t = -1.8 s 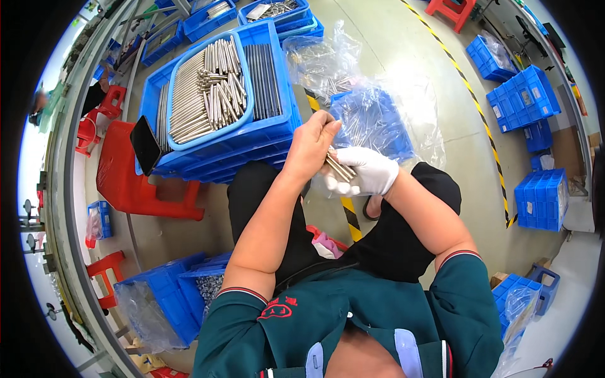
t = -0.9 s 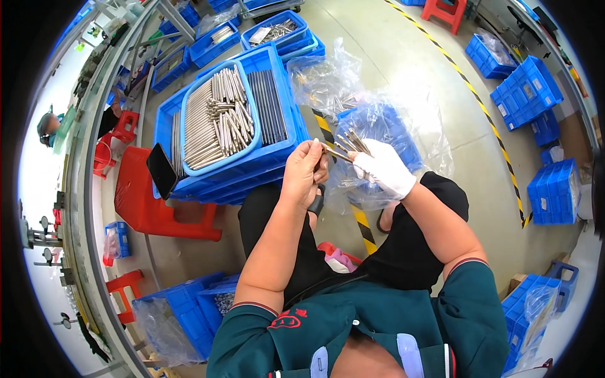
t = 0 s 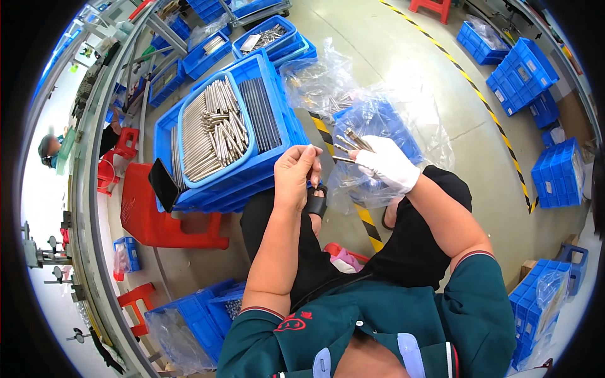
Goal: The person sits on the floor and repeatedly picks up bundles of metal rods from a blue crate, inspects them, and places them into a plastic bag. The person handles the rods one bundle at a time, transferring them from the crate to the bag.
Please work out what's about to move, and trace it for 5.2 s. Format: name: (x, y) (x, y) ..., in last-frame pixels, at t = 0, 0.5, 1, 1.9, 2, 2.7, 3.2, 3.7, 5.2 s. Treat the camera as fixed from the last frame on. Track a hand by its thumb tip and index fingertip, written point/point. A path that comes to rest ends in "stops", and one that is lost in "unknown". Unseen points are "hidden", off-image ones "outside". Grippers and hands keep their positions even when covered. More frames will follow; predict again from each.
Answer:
bundle of metal rods: (354, 147) (345, 158) (348, 159) (351, 164) (346, 167) (339, 174) (342, 172) (342, 174) (335, 186)
left hand: (316, 149)/(323, 153) (329, 157)/(329, 160) (322, 153)/(324, 158) (315, 154)/(318, 156) (320, 154)/(322, 158) (329, 160)/(330, 164) (328, 158)/(332, 159) (332, 164)/(333, 164) (326, 165)/(333, 167)
right hand: (352, 156)/(357, 162) (346, 166)/(354, 166) (348, 166)/(356, 171) (348, 169)/(359, 179) (346, 170)/(357, 181) (338, 175)/(350, 188) (341, 173)/(354, 180) (339, 174)/(350, 183) (341, 186)/(351, 191)

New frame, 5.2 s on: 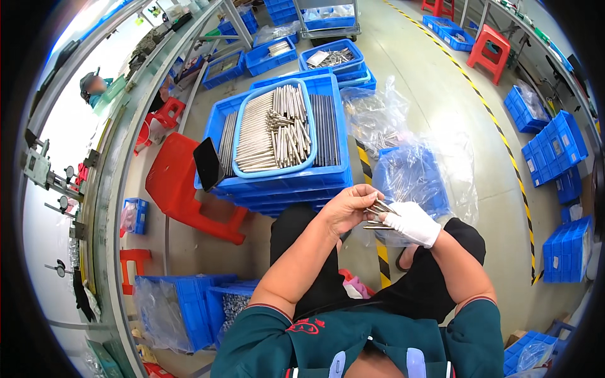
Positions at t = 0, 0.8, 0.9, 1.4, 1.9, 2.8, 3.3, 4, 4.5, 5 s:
bundle of metal rods: (380, 215) (393, 196) (398, 176) (309, 102) (292, 97) (289, 102) (289, 102) (289, 102) hidden hidden
left hand: (375, 195)/(380, 197) (364, 180)/(367, 182) (368, 180)/(370, 183) (379, 194)/(376, 196) (375, 191)/(373, 193) (375, 190)/(373, 191) (374, 189)/(371, 192) (382, 195)/(379, 198) (377, 201)/(376, 201) (383, 206)/(381, 209)
right hand: (382, 217)/(387, 223) (397, 195)/(395, 206) (398, 185)/(396, 194) (310, 112)/(317, 118) (302, 104)/(309, 101) (296, 107)/(309, 109) (308, 115)/(324, 125) (316, 132)/(321, 134) (388, 158)/(393, 165) (427, 206)/(427, 205)

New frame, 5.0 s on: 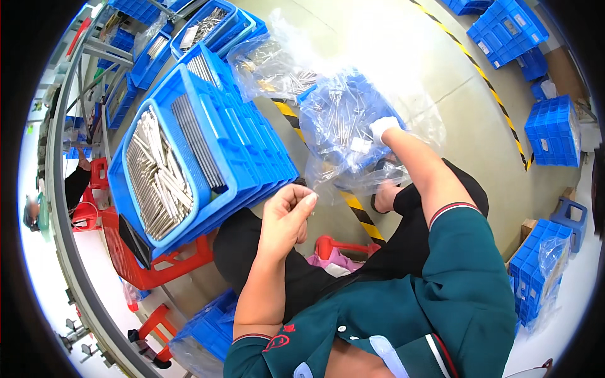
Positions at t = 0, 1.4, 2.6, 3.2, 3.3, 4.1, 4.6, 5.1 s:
bundle of metal rods: hidden hidden hidden hidden hidden hidden (369, 137) (321, 178)
left hand: (312, 197)/(313, 199) (311, 200)/(312, 198) (306, 203)/(309, 205) (306, 210)/(309, 209) (305, 210)/(308, 210) (304, 210)/(306, 211) (297, 206)/(304, 205) (285, 191)/(294, 189)
right hand: (378, 135)/(378, 133) (354, 123)/(356, 124) (348, 136)/(352, 137) (355, 130)/(357, 130) (357, 129)/(358, 128) (361, 132)/(363, 132) (376, 141)/(379, 141) (321, 194)/(326, 186)

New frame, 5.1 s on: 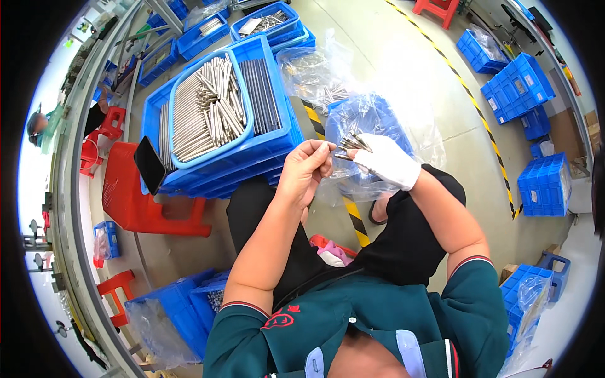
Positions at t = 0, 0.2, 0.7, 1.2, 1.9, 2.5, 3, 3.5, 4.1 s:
bundle of metal rods: (354, 146) (348, 149) (344, 143) (357, 135) (344, 146) (342, 145) (344, 145) (344, 152) (341, 156)
left hand: (324, 146)/(331, 149) (325, 150)/(332, 152) (329, 147)/(330, 149) (315, 136)/(319, 140) (331, 144)/(330, 149) (326, 143)/(330, 144) (332, 146)/(333, 149) (328, 144)/(330, 145) (330, 150)/(330, 152)

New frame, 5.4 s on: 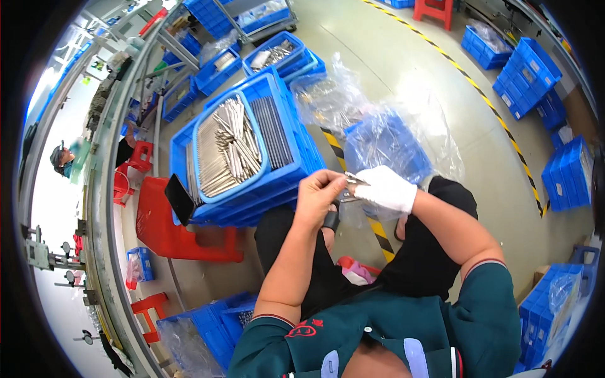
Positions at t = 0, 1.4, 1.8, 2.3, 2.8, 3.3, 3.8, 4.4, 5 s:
bundle of metal rods: (352, 186) (354, 172) (354, 166) (349, 172) (349, 197) (347, 175) (348, 170) (349, 172) (350, 176)
left hand: (340, 179)/(341, 178) (323, 163)/(332, 166) (341, 156)/(351, 145) (331, 159)/(340, 166) (340, 159)/(338, 163) (316, 158)/(324, 166) (326, 166)/(332, 174) (332, 173)/(337, 175) (329, 172)/(334, 174)
right hand: (352, 190)/(358, 191) (349, 176)/(349, 179) (344, 148)/(343, 148) (348, 156)/(347, 158) (343, 193)/(342, 206) (351, 184)/(353, 191) (355, 176)/(362, 177) (356, 179)/(363, 178) (354, 183)/(360, 189)

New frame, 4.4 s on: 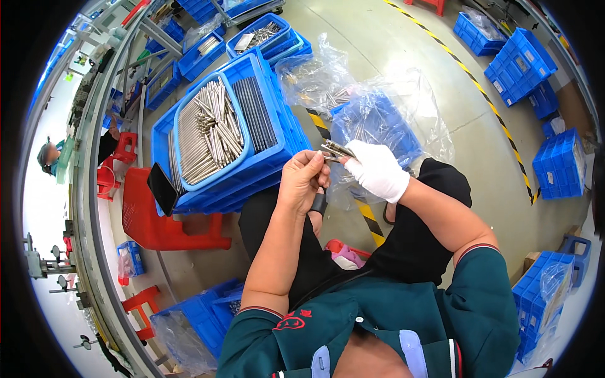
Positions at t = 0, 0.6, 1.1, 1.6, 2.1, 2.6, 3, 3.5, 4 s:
bundle of metal rods: (337, 153) (338, 156) (345, 150) (338, 160) (339, 163) (336, 170) (335, 177) stops
left hand: (319, 154)/(325, 156) (316, 153)/(322, 155) (308, 151)/(312, 152) (324, 157)/(323, 159) (313, 152)/(315, 154) (324, 159)/(325, 160) (321, 154)/(323, 157) (328, 164)/(328, 164) (322, 161)/(323, 163)
right hand: (344, 160)/(352, 159) (343, 165)/(350, 170) (346, 160)/(351, 168) (338, 167)/(350, 168) (340, 165)/(350, 176) (336, 171)/(350, 177) (336, 178)/(354, 186) (340, 181)/(353, 189) (335, 179)/(346, 184)

